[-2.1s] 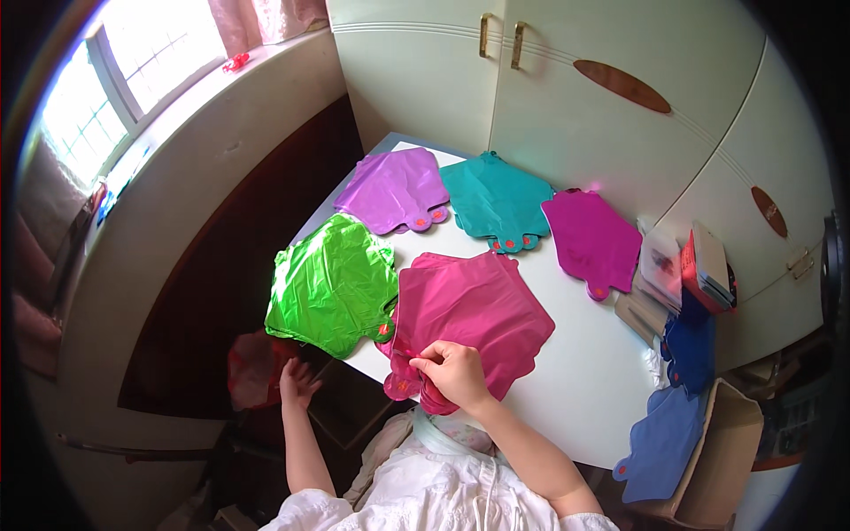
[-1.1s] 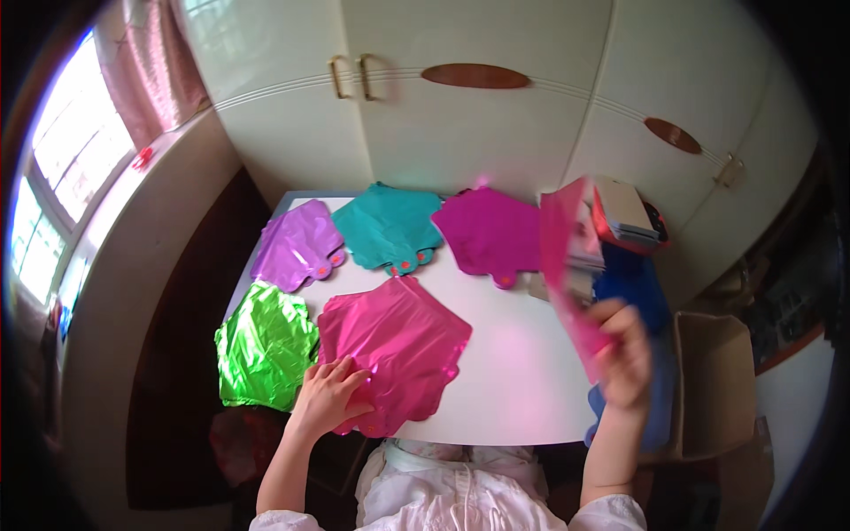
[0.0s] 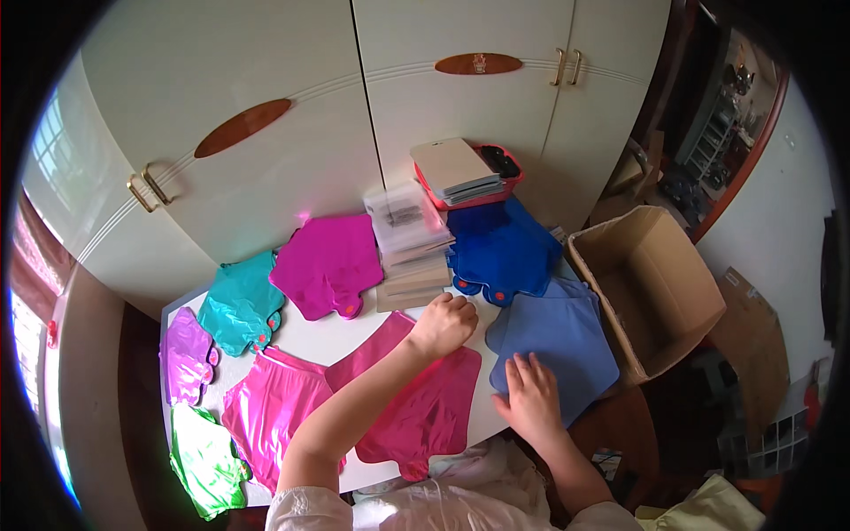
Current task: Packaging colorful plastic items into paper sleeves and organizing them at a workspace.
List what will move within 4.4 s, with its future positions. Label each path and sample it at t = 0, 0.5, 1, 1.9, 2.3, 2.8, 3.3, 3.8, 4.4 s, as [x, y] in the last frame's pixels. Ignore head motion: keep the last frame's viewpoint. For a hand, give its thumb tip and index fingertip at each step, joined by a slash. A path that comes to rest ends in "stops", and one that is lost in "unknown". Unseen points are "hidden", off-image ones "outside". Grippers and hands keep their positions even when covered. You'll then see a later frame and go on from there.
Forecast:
light blue foil balloon: [555, 348] [560, 348] [558, 349] [544, 244] [519, 249] [521, 235] [607, 228] [362, 215] [356, 254]
dark blue foil balloon: [502, 252] [502, 252] [502, 252] [502, 252] [502, 252] [489, 260] [607, 209] [293, 251] [286, 271]
left hand: [464, 325]/[464, 324] [492, 363]/[495, 355] [500, 389]/[504, 375] [507, 394]/[503, 379] [485, 345]/[486, 330] [486, 301]/[485, 269] [501, 303]/[489, 278] [318, 317]/[312, 300] [313, 326]/[305, 307]
right hand: [501, 393]/[513, 364] [511, 371]/[517, 373] [598, 343]/[601, 351] [496, 270]/[496, 270] [477, 273]/[479, 273] [494, 249]/[498, 256] [643, 170]/[648, 170] [327, 278]/[327, 278] [326, 304]/[327, 299]

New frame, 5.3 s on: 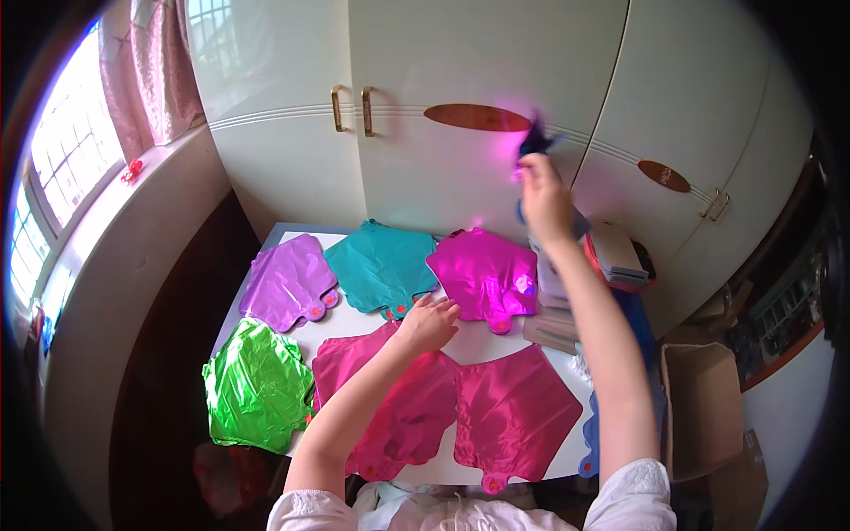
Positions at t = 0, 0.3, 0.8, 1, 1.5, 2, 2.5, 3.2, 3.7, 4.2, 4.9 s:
light blue foil balloon: [538, 149] [425, 225] [411, 262] [410, 262] [439, 251] [468, 230] [324, 187] [295, 270] [301, 263] [341, 194] [266, 378]
dark blue foil balloon: [534, 139] [373, 217] [346, 256] [345, 257] [390, 225] [455, 225] [267, 183] hidden hidden hidden [190, 406]
magenta foil balloon: [523, 162] [368, 198] [350, 254] [348, 253] [374, 227] [339, 200] [294, 167] [259, 275] hidden hidden [223, 382]
teal foil balloon: [381, 265] [381, 265] [381, 265] [368, 294] [379, 263] [459, 166] hidden hidden [269, 278] [253, 328] [234, 418]
lilac foil balloon: [288, 281] [288, 281] [288, 281] [288, 281] [288, 281] [288, 281] [288, 281] [283, 293] [279, 302] [339, 202] hidden
left hand: [453, 328]/[455, 312] [378, 313]/[376, 300] [355, 316]/[355, 298] [356, 315]/[356, 297] [364, 313]/[367, 301] [366, 310]/[370, 299] [318, 321]/[309, 298] [273, 333]/[269, 319] [276, 323]/[277, 310] [284, 325]/[286, 309] [258, 415]/[248, 391]
right hand: [527, 173]/[525, 163] [396, 275]/[397, 275] [380, 303]/[383, 302] [377, 295]/[378, 294] [400, 252]/[403, 257] [501, 132]/[501, 137] [312, 243]/[307, 242] [295, 319]/[295, 316] [293, 292]/[300, 290] [325, 181]/[329, 180] [297, 439]/[292, 436]

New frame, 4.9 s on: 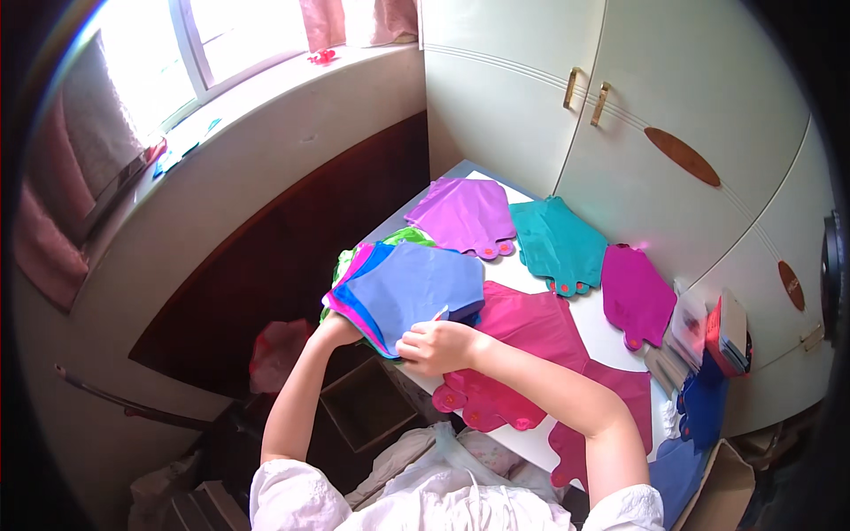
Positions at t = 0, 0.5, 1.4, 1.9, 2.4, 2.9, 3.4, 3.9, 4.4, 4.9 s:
light blue foil balloon: [418, 288] [410, 285] [413, 279] [416, 277] [422, 269] [494, 326] [575, 391] [592, 445] [586, 442] [594, 425]
dark blue foil balloon: [361, 276] [351, 277] [359, 283] hidden hidden hidden [536, 326] [594, 367] [606, 383] [613, 367]
magenta foil balloon: [347, 276] [344, 275] [356, 272] [353, 276] [365, 255] [429, 289] [515, 334] [580, 363] stops
green foil balloon: [345, 265] [345, 265] [380, 341] [382, 332] [385, 308] [576, 171] [548, 320] [611, 355] [553, 384] [573, 371]
left hand: [376, 320]/[378, 294] [376, 309]/[373, 279] [379, 348]/[379, 339] [384, 344]/[376, 338] [380, 337]/[356, 307] [385, 336]/[366, 296] [547, 426]/[552, 409] [549, 457]/[563, 442] [561, 431]/[565, 426] [557, 444]/[580, 400]
right hand: [416, 358]/[414, 353] [416, 352]/[417, 348] [407, 338]/[408, 329] [408, 329]/[410, 323] [414, 312]/[411, 306] [620, 198]/[618, 196] [545, 469]/[549, 464] [645, 495]/[649, 469] [646, 459]/[662, 447] [638, 446]/[659, 433]

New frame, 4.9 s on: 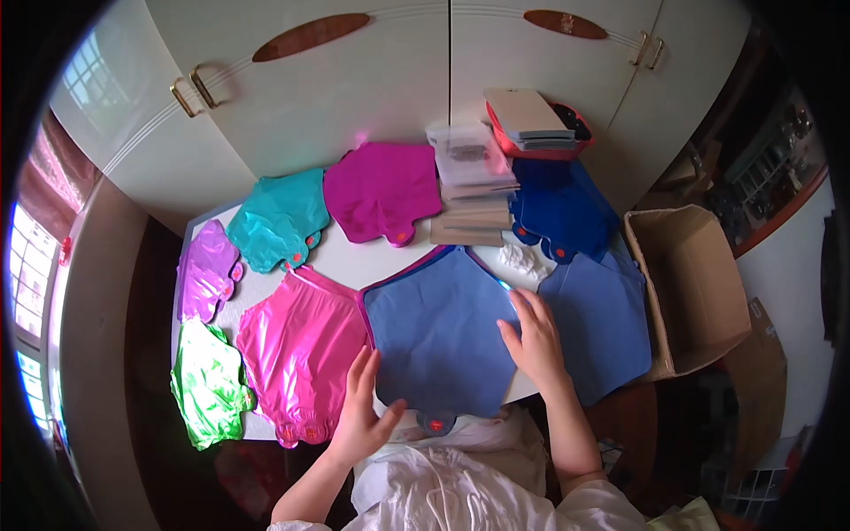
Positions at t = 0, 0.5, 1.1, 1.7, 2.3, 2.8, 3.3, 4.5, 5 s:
magenta foil balloon: [369, 295] [394, 288] [394, 288] [394, 288] [394, 288] [394, 288] [394, 288] hidden hidden
green foil balloon: [374, 313] [385, 284] [385, 284] [385, 284] [385, 284] [385, 284] [385, 284] hidden hidden
long bundle of white strings: hidden hidden hidden [443, 449] [446, 449] [441, 450] [448, 451] [356, 485] [327, 431]
left hand: [399, 401]/[375, 350] [418, 383]/[415, 343] [507, 258]/[510, 257] [410, 475]/[414, 467] [428, 469]/[430, 457] [417, 463]/[419, 451] [425, 449]/[428, 438] [192, 490]/[189, 480] [118, 380]/[111, 369]
right hand: [504, 322]/[516, 290] [533, 275]/[537, 253] [535, 262]/[537, 262] [476, 450]/[471, 447] [445, 431]/[451, 431] [446, 441]/[447, 434] [449, 438]/[448, 433] [520, 469]/[508, 457] [619, 410]/[613, 399]

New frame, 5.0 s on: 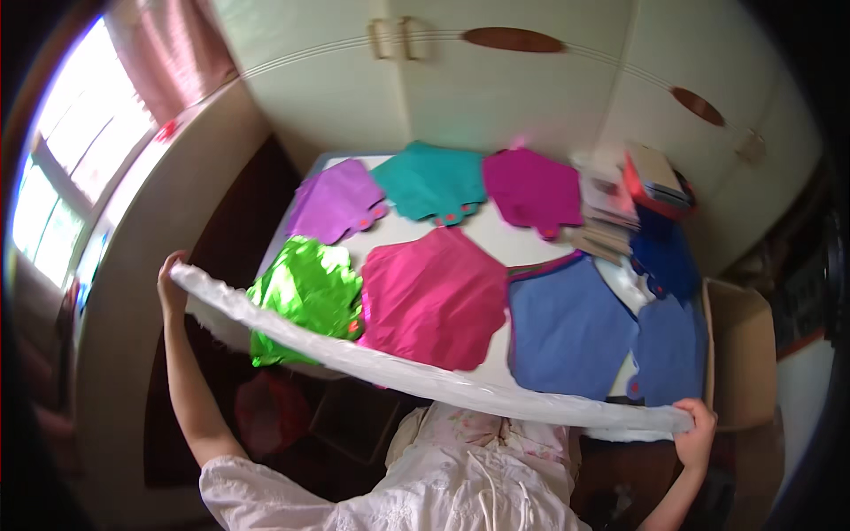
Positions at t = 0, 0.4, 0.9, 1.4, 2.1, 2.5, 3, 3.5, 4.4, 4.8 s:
long bundle of white strings: [425, 382] [483, 416] [510, 320] [495, 351] stops
left hand: [183, 268]/[181, 254] [204, 259]/[209, 246] [212, 243]/[213, 233] [228, 264]/[226, 260] [249, 261]/[255, 245] [365, 263]/[378, 242] [647, 296]/[655, 289] [645, 288]/[651, 281] [649, 268]/[650, 265] [643, 287]/[645, 276]
right hand: [679, 422]/[678, 408] [744, 398]/[745, 396] [718, 324]/[722, 321] [699, 344]/[703, 333] [646, 400]/[647, 369] [633, 417]/[650, 376] [635, 404]/[650, 371] [631, 405]/[647, 375] [634, 408]/[644, 362] [636, 401]/[648, 357]

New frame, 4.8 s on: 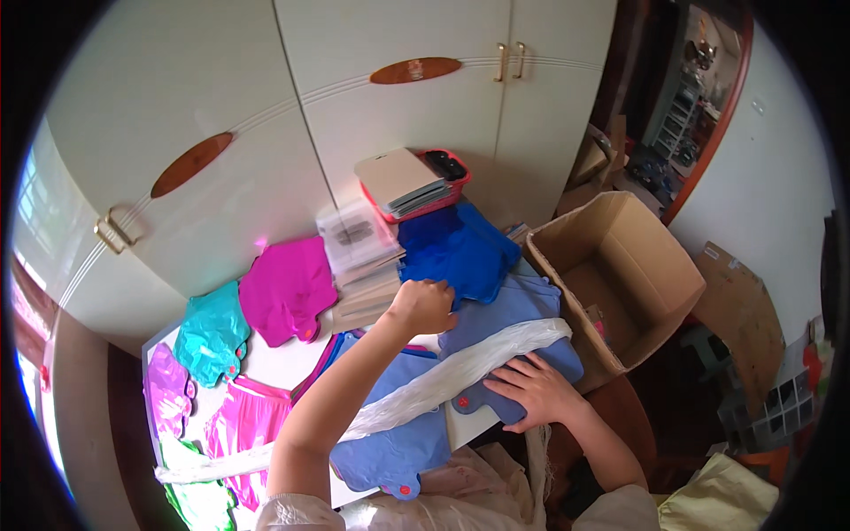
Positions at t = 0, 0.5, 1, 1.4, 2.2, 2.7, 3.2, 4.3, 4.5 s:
single white string: hidden hidden [358, 410] [329, 411] [381, 269] [333, 55] [228, 446] [191, 317] [183, 333]
left hand: [449, 311]/[446, 297] [303, 423]/[299, 405] [376, 461]/[352, 427] [370, 463]/[352, 438] [363, 447]/[332, 419] [365, 445]/[333, 417] [291, 464]/[262, 440] [128, 347]/[128, 331] [137, 341]/[120, 318]
right hand: [507, 424]/[490, 381] [391, 417]/[383, 413] [359, 406]/[363, 401] [342, 396]/[350, 393] [478, 157]/[465, 164] unknown

